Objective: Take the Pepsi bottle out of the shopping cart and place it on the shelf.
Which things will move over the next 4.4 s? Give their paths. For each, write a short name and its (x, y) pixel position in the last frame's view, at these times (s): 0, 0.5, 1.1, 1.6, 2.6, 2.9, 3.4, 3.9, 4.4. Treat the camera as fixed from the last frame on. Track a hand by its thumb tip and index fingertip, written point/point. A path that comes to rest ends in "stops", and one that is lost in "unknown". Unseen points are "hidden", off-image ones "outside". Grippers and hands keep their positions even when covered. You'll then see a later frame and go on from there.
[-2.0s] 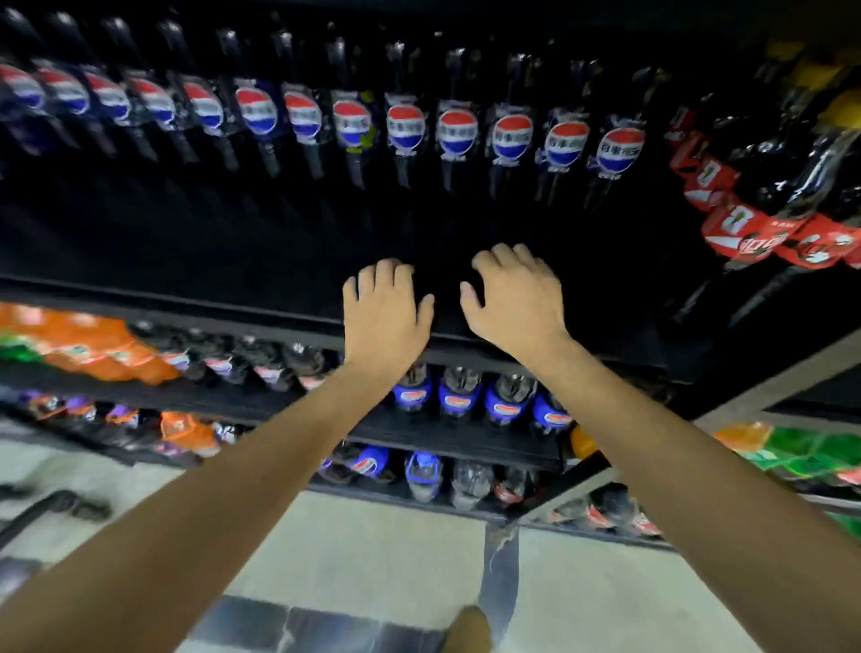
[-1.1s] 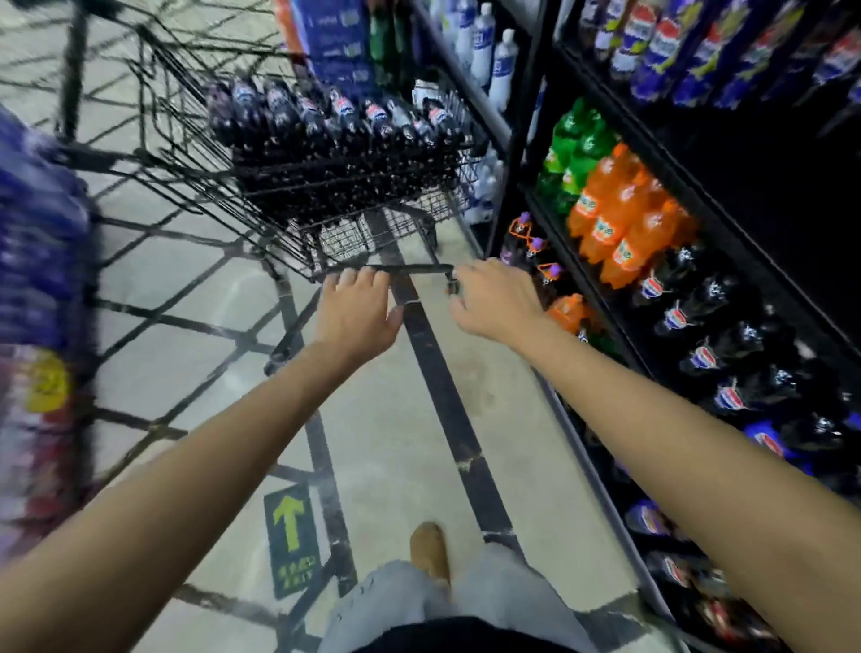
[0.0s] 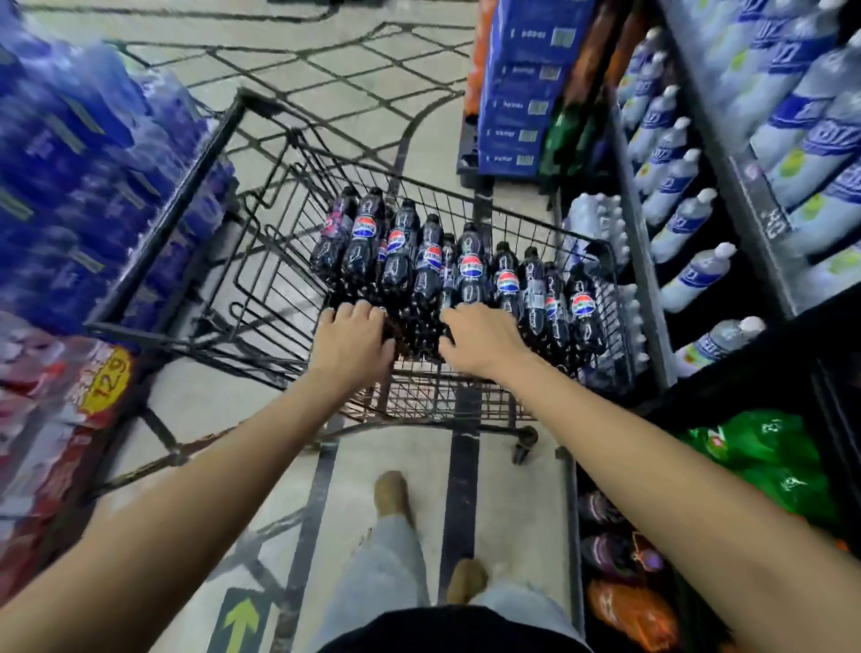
black Pepsi bottle: (363, 236) (363, 236) (368, 236) (368, 231) (525, 362) (635, 591) outside outside outside
black Pepsi bottle: (398, 245) (398, 245) (399, 243) (428, 245) (564, 415) outside outside outside outside
left hand: (392, 335)/(374, 318) (371, 249)/(362, 233) (380, 243)/(350, 221) (382, 246)/(354, 218) (522, 397)/(530, 368) (611, 633)/(642, 595) outside outside outside
right hand: (441, 329)/(450, 329) (394, 250)/(401, 253) (383, 251)/(419, 243) (411, 249)/(449, 243) (532, 411)/(577, 410) outside outside outside outside

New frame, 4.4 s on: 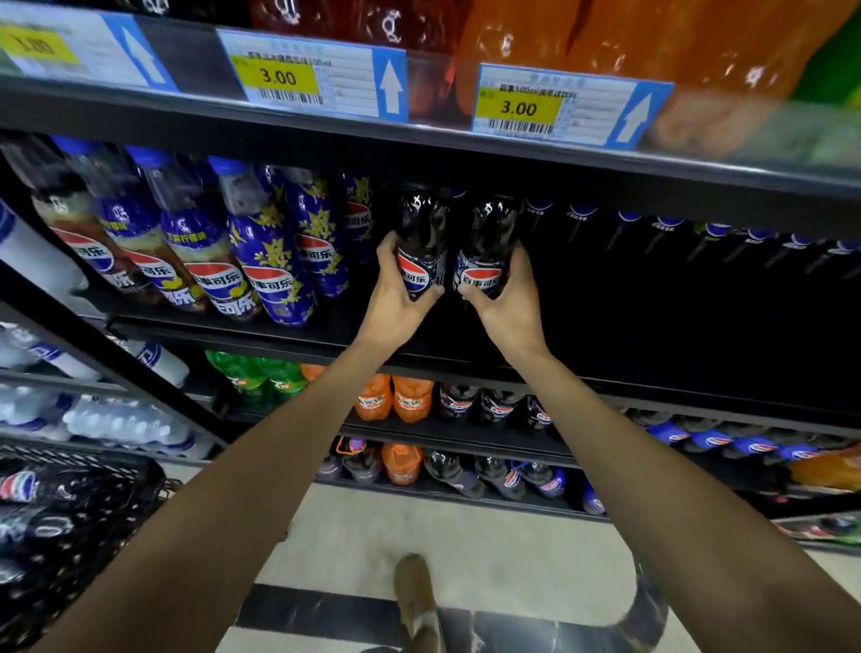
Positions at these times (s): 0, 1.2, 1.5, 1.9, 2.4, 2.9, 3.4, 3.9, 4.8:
black Pepsi bottle: (420, 263) (411, 194) (408, 192) (400, 190) (396, 189) (394, 200) stops
black Pepsi bottle: (484, 265) (459, 200) (456, 199) (449, 198) (445, 196) (442, 208) stops
left hand: (439, 287)/(396, 232) (425, 238)/(388, 207) (419, 239)/(386, 203) (411, 250)/(393, 210) (406, 247)/(392, 206) (407, 281)/(393, 252) (307, 465)/(286, 440) outside outside
right hand: (462, 284)/(503, 238) (443, 241)/(474, 226) (446, 243)/(470, 222) (440, 242)/(465, 215) (437, 241)/(463, 214) (446, 276)/(461, 261) (386, 452)/(394, 418) outside outside

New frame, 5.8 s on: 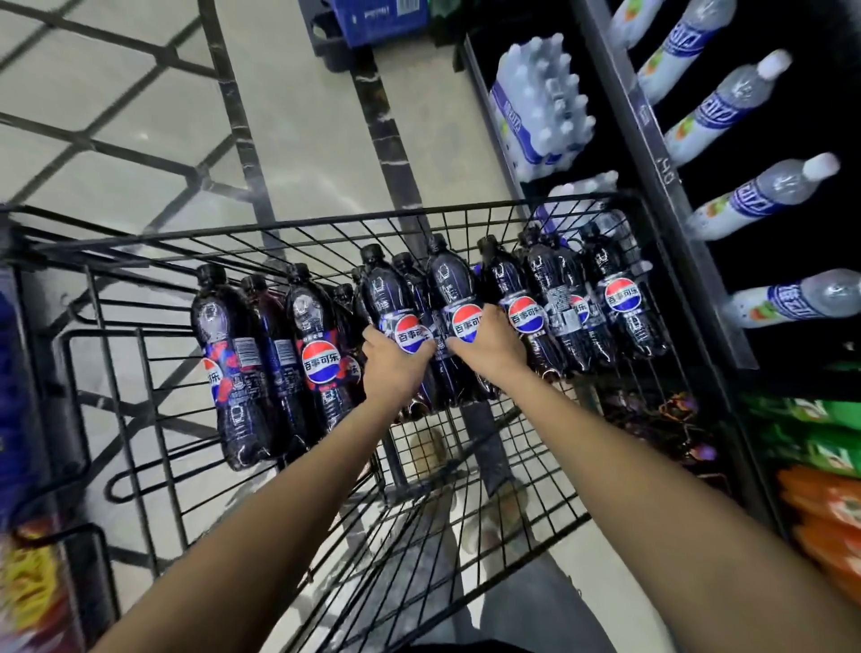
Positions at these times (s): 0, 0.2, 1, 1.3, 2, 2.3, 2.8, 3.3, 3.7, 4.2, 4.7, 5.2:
black Pepsi bottle: (400, 329) (404, 332) (761, 522) outside outside outside outside outside outside outside outside outside
black Pepsi bottle: (461, 318) (467, 321) outside outside outside outside outside outside outside outside outside outside
left hand: (431, 340)/(377, 329) (431, 344)/(388, 334) (741, 536)/(691, 447) outside outside outside outside outside outside outside outside outside
right hand: (445, 338)/(481, 313) (447, 341)/(485, 315) (790, 566)/(816, 545) outside outside outside outside outside outside outside outside outside

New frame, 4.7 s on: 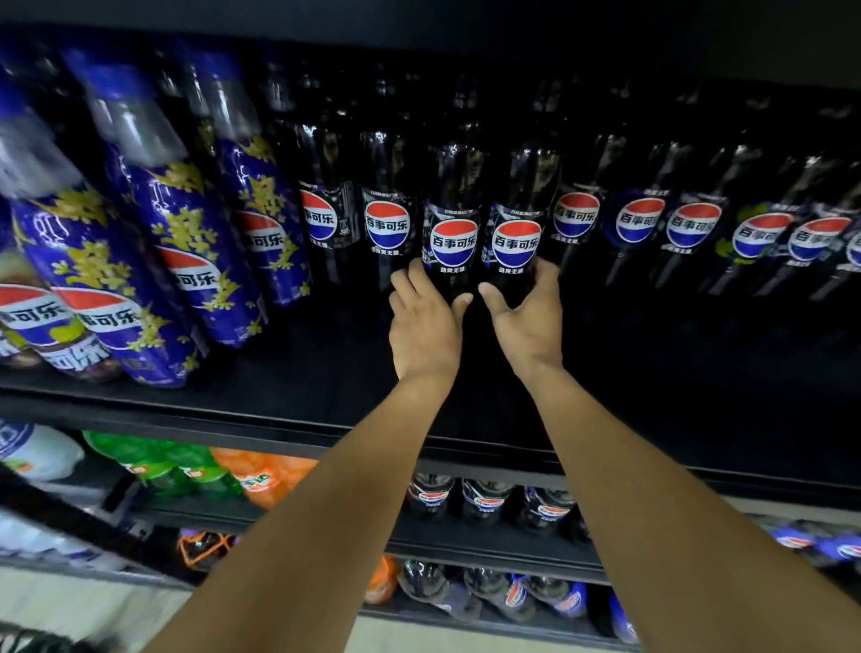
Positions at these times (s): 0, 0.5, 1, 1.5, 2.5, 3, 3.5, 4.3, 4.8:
left hand: (467, 287)/(410, 254) (458, 292)/(415, 264) (442, 291)/(416, 277) (445, 289)/(422, 288) outside outside outside outside outside
right hand: (482, 286)/(523, 257) (491, 286)/(532, 249) (499, 287)/(535, 261) (496, 283)/(535, 262) outside/(413, 644) outside outside outside outside

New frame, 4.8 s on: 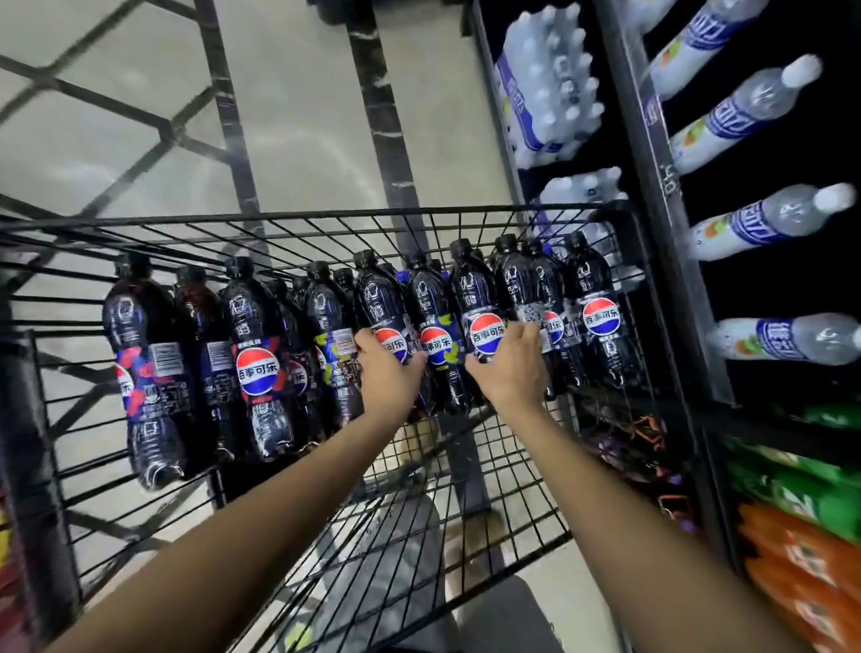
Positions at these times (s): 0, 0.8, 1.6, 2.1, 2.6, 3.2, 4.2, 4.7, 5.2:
black Pepsi bottle: (387, 338) (403, 356) outside outside outside outside outside outside outside
black Pepsi bottle: (483, 327) (498, 342) outside outside outside outside outside outside outside
left hand: (422, 351)/(374, 337) (439, 378)/(405, 360) outside outside outside outside outside outside outside
right hand: (466, 352)/(509, 327) (473, 372)/(514, 337) outside outside outside outside outside outside outside

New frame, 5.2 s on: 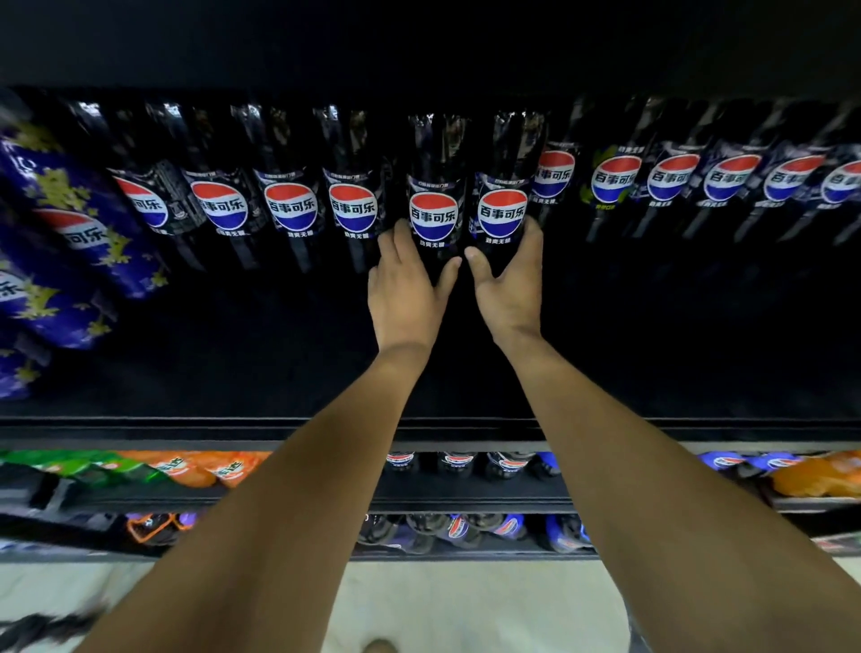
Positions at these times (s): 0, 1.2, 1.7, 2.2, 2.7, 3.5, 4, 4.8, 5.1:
black Pepsi bottle: (435, 203) (419, 195) (419, 197) (417, 199) (417, 199) hidden hidden hidden hidden
black Pepsi bottle: (503, 201) (488, 196) (489, 196) (484, 202) (484, 202) hidden hidden hidden hidden
left hand: (455, 254)/(401, 219) (428, 255)/(388, 229) (431, 260)/(388, 234) (373, 396)/(352, 360) outside unknown
right hand: (468, 250)/(520, 215) (472, 252)/(514, 220) (466, 253)/(514, 226) (432, 396)/(457, 374) outside/(194, 608) unknown

